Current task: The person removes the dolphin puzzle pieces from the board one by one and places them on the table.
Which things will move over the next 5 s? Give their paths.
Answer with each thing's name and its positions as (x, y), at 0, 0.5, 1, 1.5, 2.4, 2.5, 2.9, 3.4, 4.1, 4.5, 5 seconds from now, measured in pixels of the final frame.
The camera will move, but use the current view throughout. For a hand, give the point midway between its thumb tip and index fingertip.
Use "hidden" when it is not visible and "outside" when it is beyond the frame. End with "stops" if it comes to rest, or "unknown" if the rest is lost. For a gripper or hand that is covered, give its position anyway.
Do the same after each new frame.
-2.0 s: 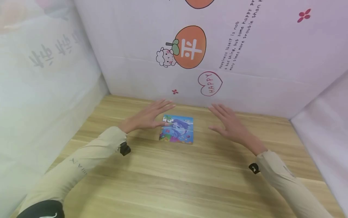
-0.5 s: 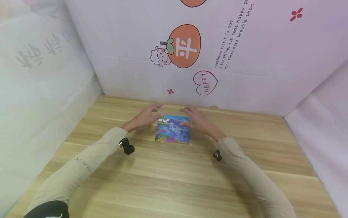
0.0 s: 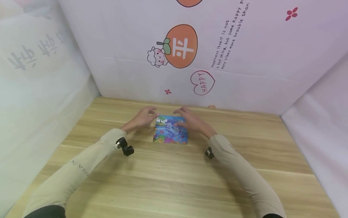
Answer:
palm tree puzzle piece: (162, 120) (162, 120) (166, 117) (166, 119) (164, 127) (163, 129) (166, 125) (166, 121) (189, 119) (199, 122) (200, 124)
left hand: (161, 111) (158, 114) (165, 116) (164, 120) stops
right hand: (177, 120) (170, 120) (171, 121) (171, 122) (168, 125) (167, 128) (169, 127) (171, 122) (193, 115) (204, 117) (206, 122)

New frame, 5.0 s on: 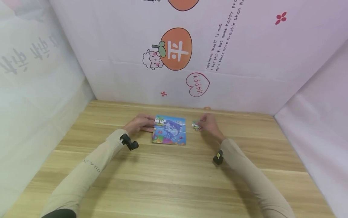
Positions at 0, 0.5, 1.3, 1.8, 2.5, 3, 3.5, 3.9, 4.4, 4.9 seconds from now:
dolphin head puzzle piece: (170, 122) (170, 122) (170, 122) (170, 121) (170, 120) (170, 120) (170, 121) (170, 120) (178, 119) (195, 118)
right hand: (202, 123) (201, 123) (182, 119) (170, 122) (170, 123) (170, 123) (170, 123) (174, 119) (183, 115) (201, 116)

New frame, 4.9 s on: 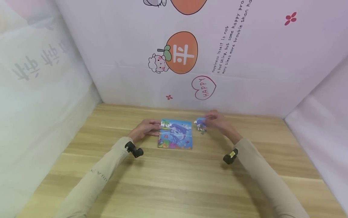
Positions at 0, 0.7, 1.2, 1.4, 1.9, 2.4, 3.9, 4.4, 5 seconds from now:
dolphin head puzzle piece: (201, 122) (216, 129) stops
blue sky corner puzzle piece: (186, 125) (186, 125) (186, 125) (186, 125) (186, 125) (186, 125) (186, 125) (189, 123) (194, 125)
right hand: (207, 120) (222, 128) (222, 128) (222, 126) (213, 124) (198, 126) (189, 127) (191, 122) (202, 121)

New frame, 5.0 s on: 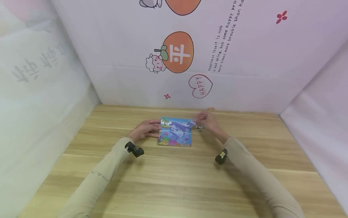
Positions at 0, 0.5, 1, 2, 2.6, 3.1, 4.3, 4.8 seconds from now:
blue sky corner puzzle piece: (192, 123) (215, 121) (227, 128) stops
right hand: (200, 119) (221, 119) (233, 126) (223, 123) (199, 126) (182, 129) (170, 135) (171, 135)

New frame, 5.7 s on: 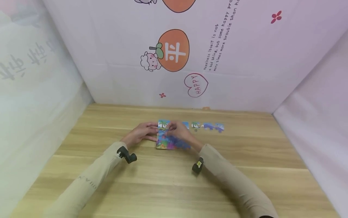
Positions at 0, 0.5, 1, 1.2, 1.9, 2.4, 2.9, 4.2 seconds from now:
blue sea edge puzzle piece: (163, 134) (163, 134) (163, 134) (163, 134) (163, 134) (164, 130) (168, 133) (197, 136)
right hand: (169, 132) (171, 131) (170, 132) (170, 132) (169, 132) (171, 128) (174, 130) (204, 135)

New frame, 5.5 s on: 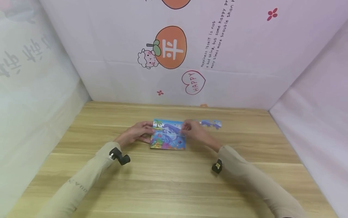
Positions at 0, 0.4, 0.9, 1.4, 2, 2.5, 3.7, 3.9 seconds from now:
dolphin body puzzle piece: (168, 134) (168, 134) (168, 134) (168, 133) (168, 133) (168, 133) (170, 130) (176, 126)
right hand: (185, 132) (171, 140) (172, 141) (172, 139) (172, 136) (172, 134) (173, 128) (175, 126)

